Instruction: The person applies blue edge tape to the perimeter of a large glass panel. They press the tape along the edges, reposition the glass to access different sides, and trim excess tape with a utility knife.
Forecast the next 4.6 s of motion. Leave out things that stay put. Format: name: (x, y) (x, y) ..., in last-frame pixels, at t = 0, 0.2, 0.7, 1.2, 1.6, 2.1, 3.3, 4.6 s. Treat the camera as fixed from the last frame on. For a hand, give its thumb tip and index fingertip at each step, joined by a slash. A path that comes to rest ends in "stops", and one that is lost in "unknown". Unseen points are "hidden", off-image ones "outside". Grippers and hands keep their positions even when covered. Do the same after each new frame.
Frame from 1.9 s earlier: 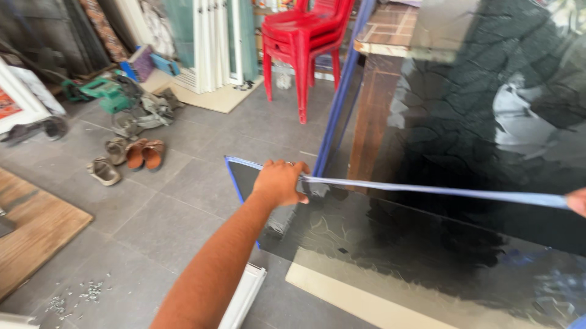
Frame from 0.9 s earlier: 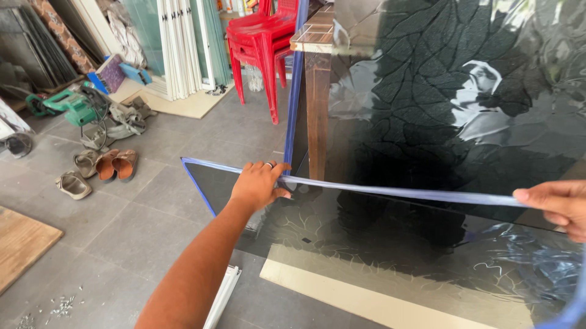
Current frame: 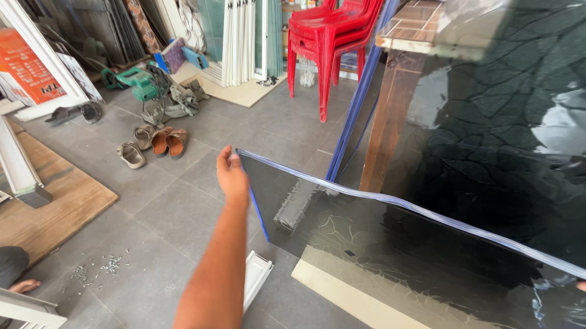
large dark tinted glass panel: (394, 260) (389, 257) (380, 248) (408, 260) (445, 276) (463, 280) (471, 294) (426, 272)
long blue edge tape: (403, 203) (398, 201) (386, 195) (420, 207) (467, 226) (495, 224) (554, 246) (495, 254)
left hand: (234, 148)/(229, 137) (236, 148)/(242, 140) (249, 145)/(253, 140) (288, 173)/(283, 138) (372, 217)/(373, 184) (362, 210)/(360, 183) (422, 241)/(436, 205) (395, 229)/(399, 195)

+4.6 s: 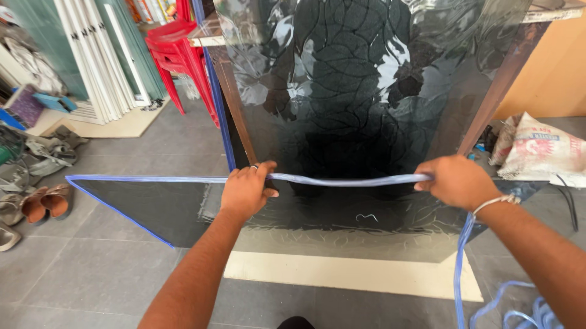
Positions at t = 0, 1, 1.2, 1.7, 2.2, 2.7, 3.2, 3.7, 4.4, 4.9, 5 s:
large dark tinted glass panel: (311, 218) (311, 215) (312, 217) (308, 211) (315, 215) (303, 216) (295, 213) (286, 206) (295, 207) (302, 211) (308, 208)
long blue edge tape: (348, 183) (383, 180) (388, 167) (382, 164) (404, 172) (432, 162) (433, 178) (453, 208) (463, 166) (467, 163) (470, 162)
left hand: (278, 194)/(272, 166) (308, 195)/(306, 154) (307, 195)/(301, 151) (306, 189)/(304, 163) (332, 192)/(333, 160) (362, 196)/(354, 167) (383, 212)/(372, 186) (391, 220)/(388, 189) (402, 185)/(386, 166) (418, 185)/(413, 159) (425, 188)/(419, 159)
right hand: (418, 187)/(418, 180) (486, 170)/(479, 178) (506, 147)/(495, 161) (470, 156)/(475, 157) (490, 170)/(492, 175) (538, 159)/(547, 159) (529, 168)/(530, 169) (542, 195)/(538, 193) (545, 170)/(544, 175) (530, 159)/(531, 157) (528, 158)/(526, 156)

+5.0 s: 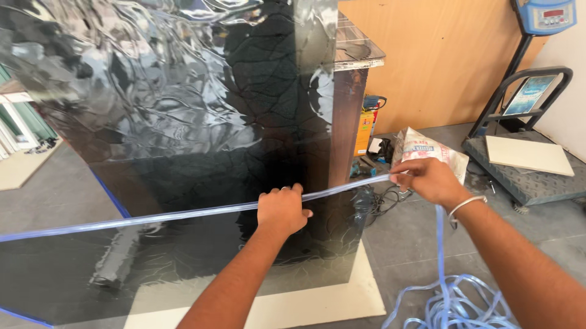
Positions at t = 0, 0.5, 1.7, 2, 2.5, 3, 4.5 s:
large dark tinted glass panel: (192, 259) (197, 259) (203, 261) (200, 253) (204, 245) (205, 257) (214, 258)
long blue edge tape: (348, 186) (357, 189) (360, 194) (350, 196) (355, 197) (365, 196) (375, 198)
dark metal cutting blade: (356, 51) (356, 51) (356, 51) (356, 51) (356, 51) (420, 94) (368, 211)
left hand: (312, 216)/(305, 188) (327, 214)/(322, 186) (355, 212)/(350, 188) (352, 214)/(345, 186) (339, 215)/(339, 189) (351, 198)/(347, 195) (358, 201)/(358, 195)
right hand: (391, 179)/(392, 176) (388, 186)/(385, 181) (365, 191)/(369, 190) (369, 217)/(361, 191) (363, 85)/(371, 59) (420, 115)/(434, 114) (367, 228)/(374, 213)

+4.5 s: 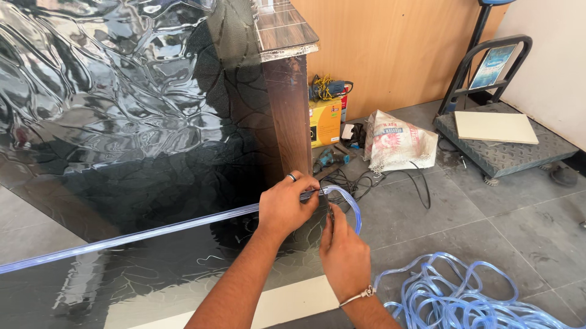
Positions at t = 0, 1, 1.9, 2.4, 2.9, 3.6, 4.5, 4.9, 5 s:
large dark tinted glass panel: (165, 272) (155, 280) (157, 279) (158, 278) (157, 278) (161, 276) (157, 282) stops
long blue edge tape: (334, 189) (316, 192) (336, 189) (336, 184) (323, 189) stops
dark metal cutting blade: (324, 205) (333, 182) (364, 176) (352, 150) (342, 192) (341, 194) (341, 189) (345, 195) (341, 185)
left hand: (317, 194)/(316, 188) (324, 193)/(323, 186) (325, 194)/(323, 187) (323, 193)/(320, 187) (324, 190)/(321, 186) (326, 190)/(322, 185) stops
right hand: (327, 221)/(333, 205) (334, 196)/(342, 191) (361, 192)/(362, 187) (358, 157)/(358, 154) (343, 204)/(349, 197) (342, 203)/(348, 198) (343, 199)/(348, 197) (342, 196)/(347, 190) (342, 193)/(349, 191)

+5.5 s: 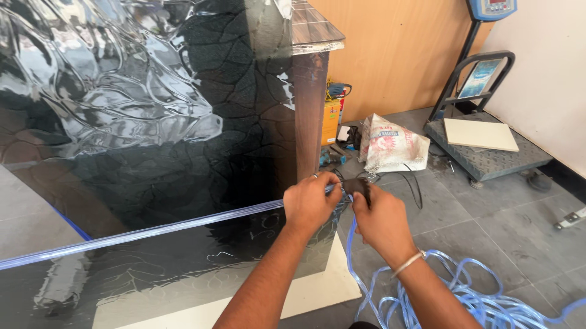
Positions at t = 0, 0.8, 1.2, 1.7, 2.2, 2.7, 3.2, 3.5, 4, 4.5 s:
large dark tinted glass panel: (160, 272) (169, 257) (164, 264) (178, 268) (177, 271) (174, 269) (173, 271) (167, 272) (169, 267) (172, 271)
long blue edge tape: (332, 189) (344, 192) (342, 192) (343, 191) (339, 198) (332, 191) (330, 192) (329, 191) (280, 194) (258, 217)
dark metal cutting blade: (355, 187) (355, 52) (333, 44) (307, 34) (307, 34) (307, 34) (307, 34) (307, 34) (307, 34) hidden
left hand: (338, 187)/(334, 183) (337, 190)/(334, 188) (336, 193)/(332, 190) (333, 203)/(329, 188) (318, 207)/(330, 181) (317, 211)/(311, 173) (310, 211)/(315, 179) (305, 211)/(321, 175) (121, 249)/(106, 220) (44, 280)/(28, 268)
right hand: (352, 190)/(354, 199) (355, 62)/(349, 44) (313, 54)/(305, 6) (355, 195)/(354, 188) (348, 206)/(349, 205) (337, 204)/(339, 201) (333, 208)/(333, 205) (318, 213)/(321, 204) (316, 205)/(325, 199) (335, 224)/(350, 230)

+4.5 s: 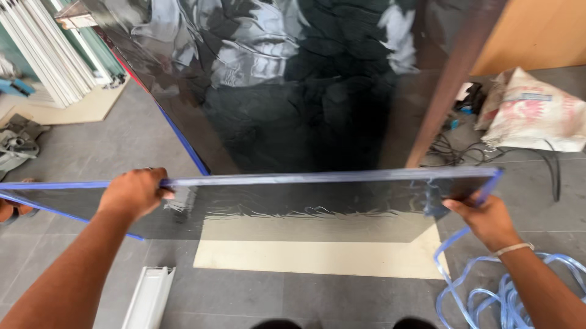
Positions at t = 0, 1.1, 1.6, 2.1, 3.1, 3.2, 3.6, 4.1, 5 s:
large dark tinted glass panel: (270, 210) outside outside (419, 84) outside outside outside outside outside
long blue edge tape: (357, 175) outside outside (494, 56) outside outside outside outside outside
left hand: (176, 195)/(165, 183) (250, 188)/(236, 187) (313, 197)/(307, 199) (286, 193)/(284, 177) outside outside outside outside outside

